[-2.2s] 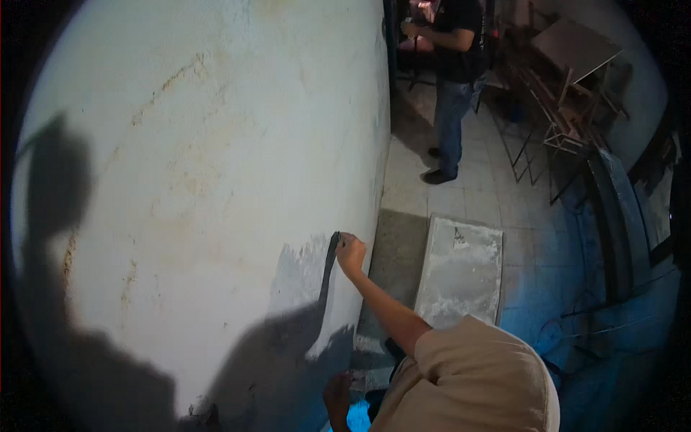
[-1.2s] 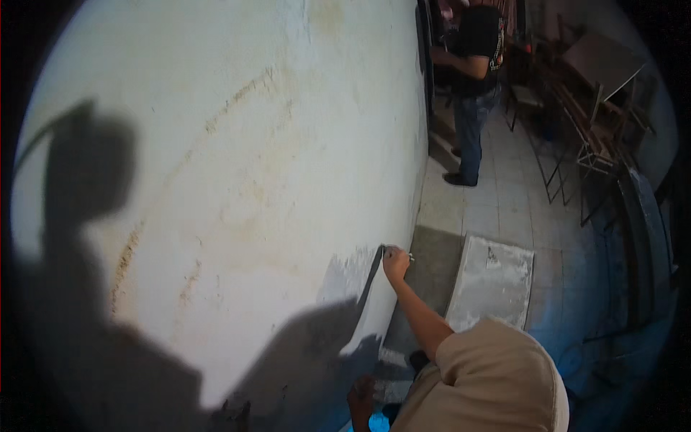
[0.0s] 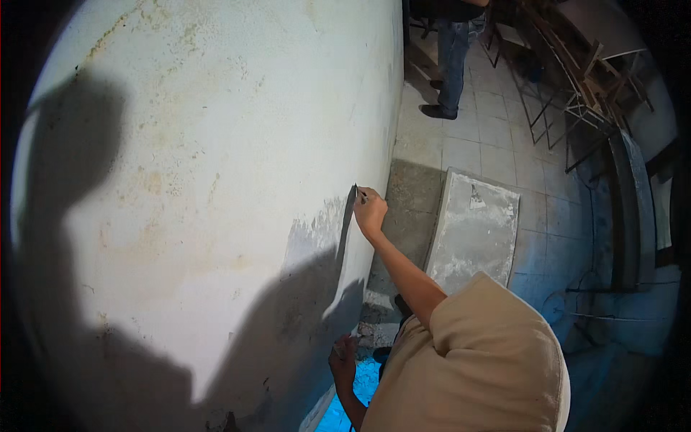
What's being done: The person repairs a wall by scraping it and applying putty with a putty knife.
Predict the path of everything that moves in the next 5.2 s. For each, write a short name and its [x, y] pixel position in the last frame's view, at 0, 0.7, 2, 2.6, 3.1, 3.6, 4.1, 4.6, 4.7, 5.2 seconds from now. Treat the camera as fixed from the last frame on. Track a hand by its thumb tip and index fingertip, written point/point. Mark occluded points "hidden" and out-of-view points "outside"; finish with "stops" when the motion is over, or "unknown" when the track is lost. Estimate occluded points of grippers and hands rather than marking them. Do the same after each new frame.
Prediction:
putty knife with dark handle: [361, 194] [362, 192] [362, 195] [364, 199] [370, 189] [365, 180] [363, 202] [372, 198] stops
left hand: [352, 342]/[350, 336] [350, 340]/[347, 335] [363, 339]/[363, 336] [362, 354]/[360, 351] [363, 350]/[362, 345] stops
right hand: [361, 190]/[361, 185] [365, 189]/[365, 184] [362, 194]/[362, 188] [363, 200]/[362, 192] [370, 193]/[372, 186] [366, 182]/[368, 177] [363, 200]/[364, 195] [376, 188]/[378, 190] [371, 192]/[374, 196] [366, 188]/[368, 199]

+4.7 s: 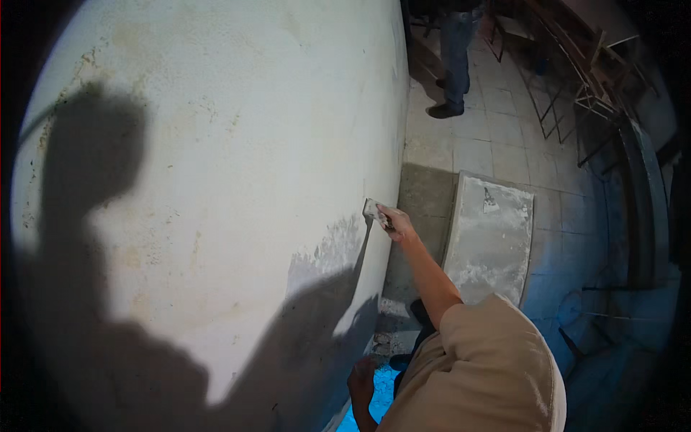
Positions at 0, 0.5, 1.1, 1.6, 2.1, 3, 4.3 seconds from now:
putty knife with dark handle: [376, 213] [378, 211] [380, 207] [369, 203] [379, 200] [417, 225] [433, 330]
putty knife with pale handle: [374, 357] [377, 354] [379, 354] [379, 357] [380, 362] [383, 367] [382, 401]
left hand: [371, 366]/[369, 358] [376, 365]/[374, 360] [380, 368]/[376, 362] [383, 369]/[381, 365] [383, 371]/[380, 367] [385, 376]/[383, 371] [379, 399]/[378, 390]
right hand: [380, 205]/[383, 209] [375, 202]/[377, 212] [380, 196]/[379, 205] [379, 195]/[379, 203] [385, 193]/[383, 198] [422, 221]/[424, 226] [435, 332]/[434, 326]

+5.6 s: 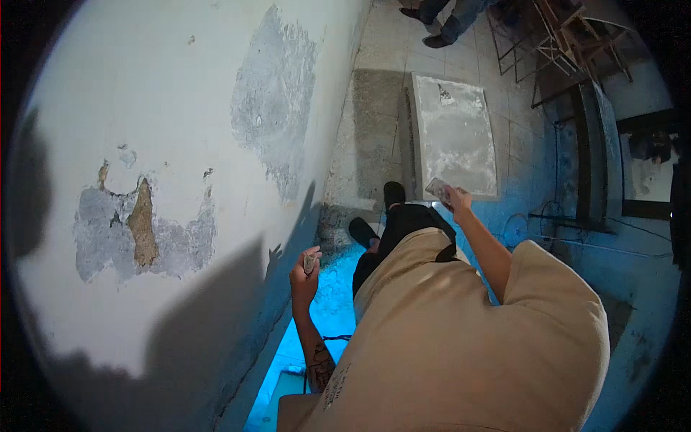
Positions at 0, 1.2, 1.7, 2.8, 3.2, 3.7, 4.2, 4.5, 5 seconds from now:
putty knife with dark handle: [441, 190] [508, 181] [436, 322] [499, 127] [465, 177] [457, 166] [426, 224] [485, 146] [501, 95]
putty knife with pale handle: [312, 260] [473, 67] [562, 59] [480, 85] [496, 64] [482, 58] [494, 15] outside [468, 16]
left hand: [317, 259]/[317, 249] [476, 77]/[479, 77] [560, 64]/[563, 67] [481, 91]/[480, 94] [497, 72]/[498, 75] [484, 65]/[487, 70] [496, 19]/[499, 23] [449, 4]/[451, 7] [467, 17]/[471, 20]
right hand: [445, 185]/[446, 189] [513, 190]/[510, 188] [442, 326]/[442, 324] [501, 125]/[498, 127] [470, 180]/[466, 183] [462, 170]/[458, 172] [430, 226]/[427, 225] [489, 147]/[487, 149] [504, 96]/[502, 101]

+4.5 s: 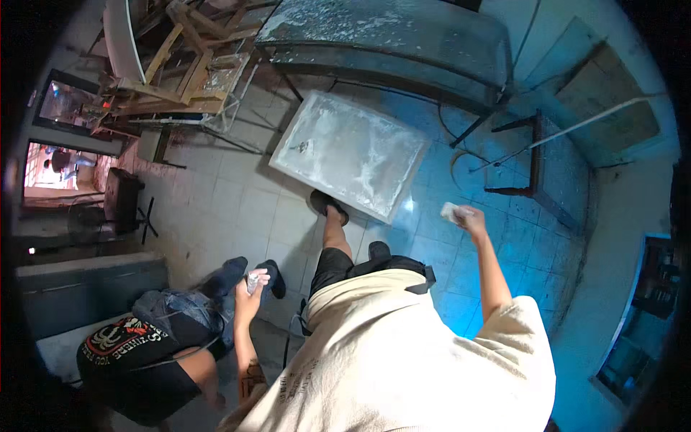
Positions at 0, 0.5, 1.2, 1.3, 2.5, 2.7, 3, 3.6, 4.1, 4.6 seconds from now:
putty knife with dark handle: [453, 214] [399, 196] [334, 195] [337, 200] [397, 171] [374, 170] [404, 244] [454, 377] [422, 418] outside
putty knife with pale handle: [255, 281] [261, 230] [274, 187] [274, 192] [327, 173] [316, 170] [348, 168] [421, 347] [458, 388] [506, 422]
left hand: [261, 277]/[264, 271] [263, 232]/[267, 224] [277, 189]/[282, 181] [277, 193]/[281, 184] [329, 177]/[339, 170] [324, 172]/[333, 169] [349, 173]/[360, 170] [414, 346]/[422, 356] [454, 389]/[451, 397] [500, 424]/[494, 429]
right hand: [457, 211]/[455, 211] [405, 196]/[406, 194] [337, 192]/[340, 193] [339, 196]/[343, 197] [404, 174]/[403, 172] [378, 170]/[381, 170] [404, 242]/[408, 240] [455, 381]/[458, 379] [423, 422]/[421, 419] outside

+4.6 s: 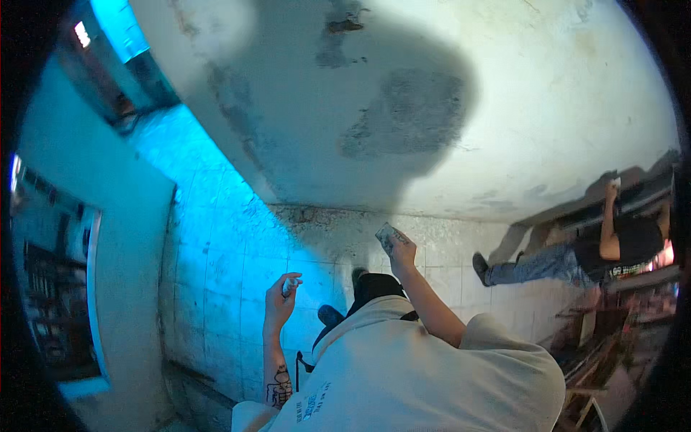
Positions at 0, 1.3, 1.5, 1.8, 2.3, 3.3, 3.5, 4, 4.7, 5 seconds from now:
putty knife with dark handle: [389, 239] [434, 162] [436, 164] [432, 164] [434, 165] [445, 159] [446, 159] [451, 155] [460, 158] [460, 157]
putty knife with pale handle: [289, 286] [316, 150] [328, 152] [336, 149] [322, 153] [310, 156] [309, 159] [310, 159] [302, 164] [302, 164]
left hand: [296, 284]/[300, 275] [319, 152]/[322, 153] [326, 152]/[329, 154] [334, 150]/[338, 154] [328, 154]/[331, 156] [314, 156]/[317, 161] [314, 160]/[316, 163] [314, 160]/[317, 162] [305, 167]/[309, 168] [306, 167]/[308, 168]
right hand: [390, 235]/[390, 227] [442, 161]/[446, 163] [439, 163]/[442, 164] [440, 162]/[442, 164] [439, 163]/[442, 166] [445, 163]/[451, 160] [444, 160]/[450, 158] [451, 155]/[457, 151] [460, 160]/[465, 158] [462, 158]/[467, 157]

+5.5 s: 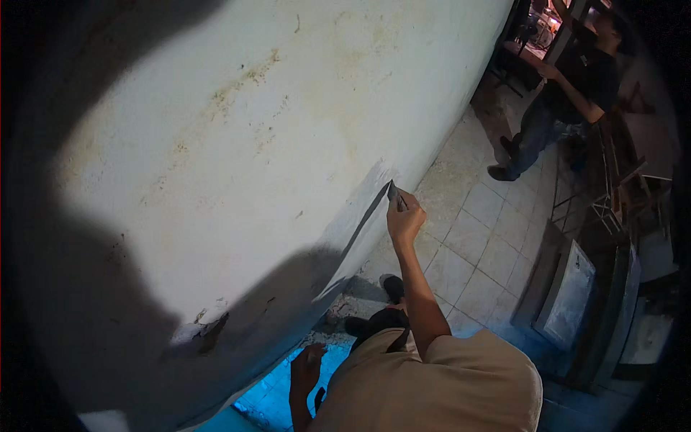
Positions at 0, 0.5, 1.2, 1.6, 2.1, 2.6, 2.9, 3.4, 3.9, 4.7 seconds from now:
putty knife with dark handle: [396, 197] [399, 192] [409, 177] [399, 192] [400, 189] [403, 187] [407, 184] stops
putty knife with pale handle: [315, 350] [317, 347] [320, 346] [321, 344] [319, 346] [316, 348] [322, 341] [322, 345] [325, 338] [328, 331]

